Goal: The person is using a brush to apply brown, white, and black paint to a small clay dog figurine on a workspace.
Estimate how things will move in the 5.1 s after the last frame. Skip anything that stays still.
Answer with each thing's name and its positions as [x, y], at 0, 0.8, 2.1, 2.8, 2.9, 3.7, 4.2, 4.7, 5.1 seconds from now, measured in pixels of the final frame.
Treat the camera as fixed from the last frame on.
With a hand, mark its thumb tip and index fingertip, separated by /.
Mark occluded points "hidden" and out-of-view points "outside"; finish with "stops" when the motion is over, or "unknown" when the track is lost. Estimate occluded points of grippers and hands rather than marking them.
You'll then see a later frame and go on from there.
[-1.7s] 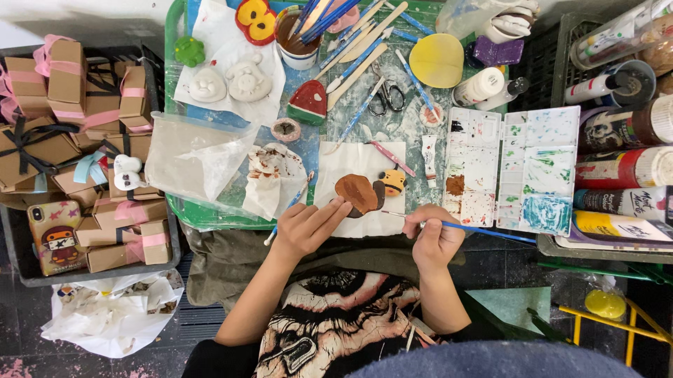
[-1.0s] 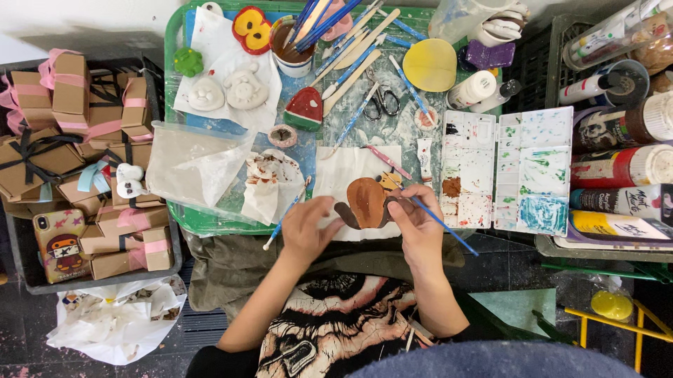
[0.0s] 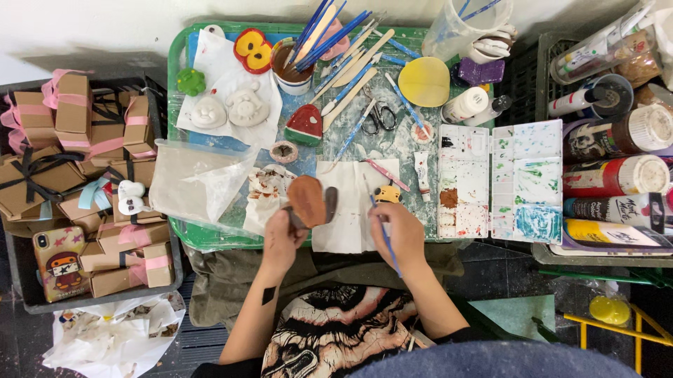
brown clay dog figurine: [309, 202] [265, 206] [275, 213] [267, 215] stops
thin blue detail paintbrush: [384, 233] [356, 90] hidden hidden hidden hidden hidden hidden hidden
dark blue flat paintbrush: hidden hidden hidden [345, 30] [346, 27] [342, 31] [352, 23] [346, 26] [333, 20]
left hand: [280, 211]/[303, 212] [239, 225]/[265, 213] [247, 230]/[274, 225] [240, 234]/[265, 223] [241, 231]/[267, 234] [240, 231]/[265, 239] [239, 233]/[259, 247] [239, 233]/[263, 242] [240, 233]/[265, 242]
right hand: [375, 216]/[377, 208] [340, 86]/[325, 82] [396, 22]/[400, 2] outside/[377, 1] outside [373, 2]/outside outside outside/[385, 1] outside

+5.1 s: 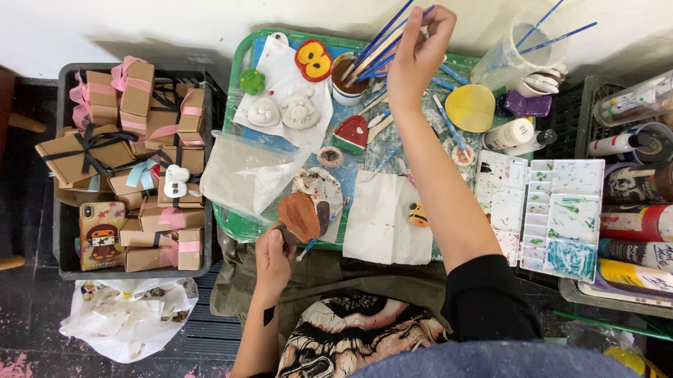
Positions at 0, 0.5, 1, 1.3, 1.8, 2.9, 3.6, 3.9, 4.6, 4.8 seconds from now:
brown clay dog figurine: [301, 216] [264, 211] [278, 210] [281, 207] [298, 201] [382, 207] [400, 217] [403, 222] [407, 229] [408, 232]
dark blue flat paintbrush: [389, 44] [480, 42] [348, 162] [357, 166] [362, 180] [540, 250] [494, 211] [483, 178] [452, 176] [436, 184]
left hand: [274, 229]/[294, 241] [240, 230]/[264, 223] [253, 226]/[277, 234] [258, 223]/[280, 228] [278, 219]/[298, 224] [359, 211]/[371, 226] [378, 221]/[381, 230] [380, 224]/[380, 233] [386, 229]/[382, 235] [388, 230]/[381, 237]
right hand: [420, 15]/[424, 19] [517, 24]/[505, 21] [362, 143]/[366, 141] [346, 160]/[347, 156] [358, 177]/[356, 171] [530, 244]/[538, 243] [488, 209]/[485, 204] [474, 178]/[469, 176] [448, 173]/[440, 177] [431, 186]/[423, 190]

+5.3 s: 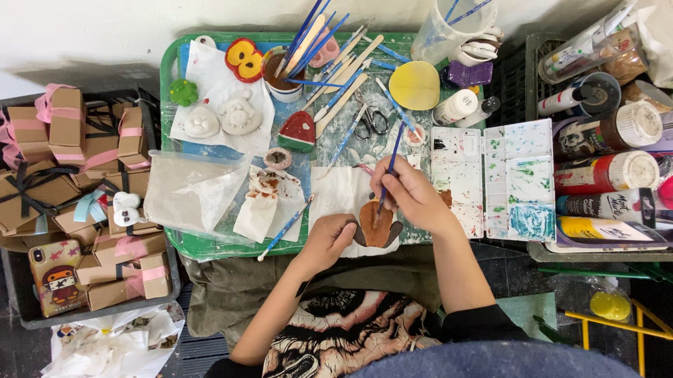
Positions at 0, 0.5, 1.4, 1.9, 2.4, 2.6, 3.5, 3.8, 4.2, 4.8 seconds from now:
brown clay dog figurine: [376, 225] [377, 224] [379, 227] [375, 223] [365, 212] stops
dark blue flat paintbrush: [391, 168] [401, 165] [400, 158] [440, 219] [423, 277] [427, 256] [415, 258] [423, 263] [503, 220] [488, 224]
left hand: [355, 226]/[351, 232] [355, 226]/[349, 232] [357, 229]/[356, 232] [354, 225]/[349, 231] [344, 217]/[344, 227] stops
right hand: [386, 177]/[381, 183] [396, 161]/[389, 168] [392, 159]/[387, 164] [430, 213]/[441, 214] [401, 262]/[415, 264] [416, 247]/[412, 243] [408, 252]/[400, 252] [414, 257]/[406, 256] [501, 211]/[491, 210] [488, 214]/[478, 214]

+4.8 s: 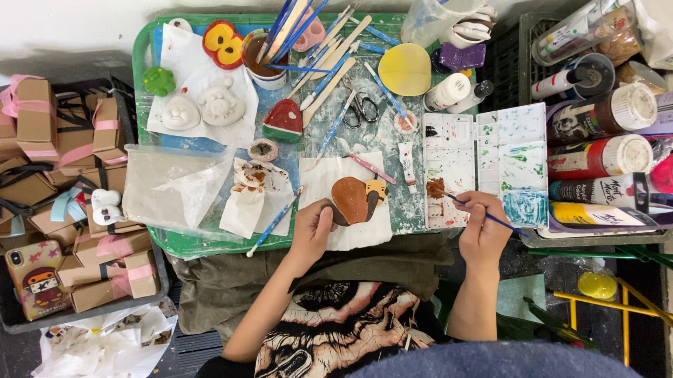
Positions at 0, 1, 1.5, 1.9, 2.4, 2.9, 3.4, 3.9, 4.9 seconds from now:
dark blue flat paintbrush: [482, 212] [418, 237] [411, 238] [428, 248] [434, 192] [418, 163] [415, 159] [416, 156] [437, 145]
right hand: [481, 202]/[471, 201] [404, 225]/[403, 223] [396, 221]/[394, 220] [411, 232]/[406, 229] [423, 185]/[419, 183] [413, 156]/[404, 157] [409, 152]/[398, 155] [410, 147]/[401, 150] [427, 136]/[418, 137]

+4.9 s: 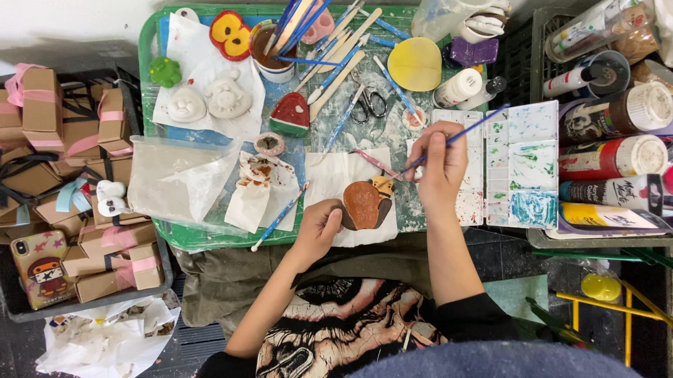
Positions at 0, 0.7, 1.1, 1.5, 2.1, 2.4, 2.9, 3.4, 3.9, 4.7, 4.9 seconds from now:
dark blue flat paintbrush: [447, 144] [384, 153] [388, 131] [392, 135] [424, 134] [420, 141] [436, 146] [431, 147] [444, 148] [387, 174] [383, 175]
right hand: [437, 135]/[427, 136] [367, 154]/[365, 154] [365, 137]/[362, 136] [369, 134]/[368, 130] [406, 124]/[406, 119] [401, 131]/[405, 123] [418, 133]/[422, 127] [421, 132]/[421, 126] [435, 135]/[427, 133] [371, 175]/[360, 173] [367, 174]/[357, 174]

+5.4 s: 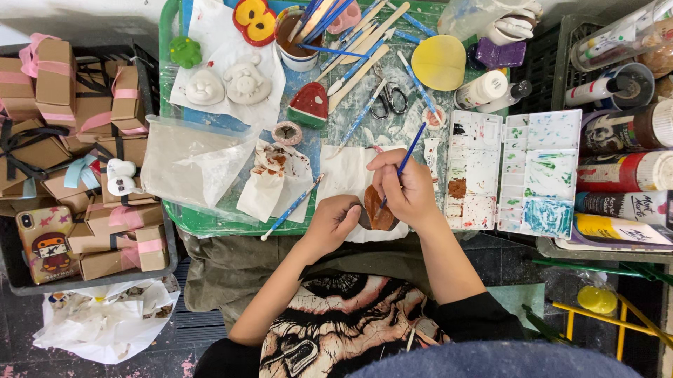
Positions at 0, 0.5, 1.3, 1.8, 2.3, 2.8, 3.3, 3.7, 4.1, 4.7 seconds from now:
dark blue flat paintbrush: [403, 168] [436, 163] [447, 197] [445, 200] [445, 200] [445, 200] [445, 205] [445, 207] [445, 198] [443, 197]
right hand: [386, 164]/[375, 166] [423, 155]/[411, 151] [435, 193]/[433, 182] [436, 193]/[431, 185] [436, 193]/[433, 184] [435, 193]/[432, 185] [436, 198]/[432, 192] [436, 201]/[433, 198] [435, 191]/[433, 184] [435, 189]/[430, 185]

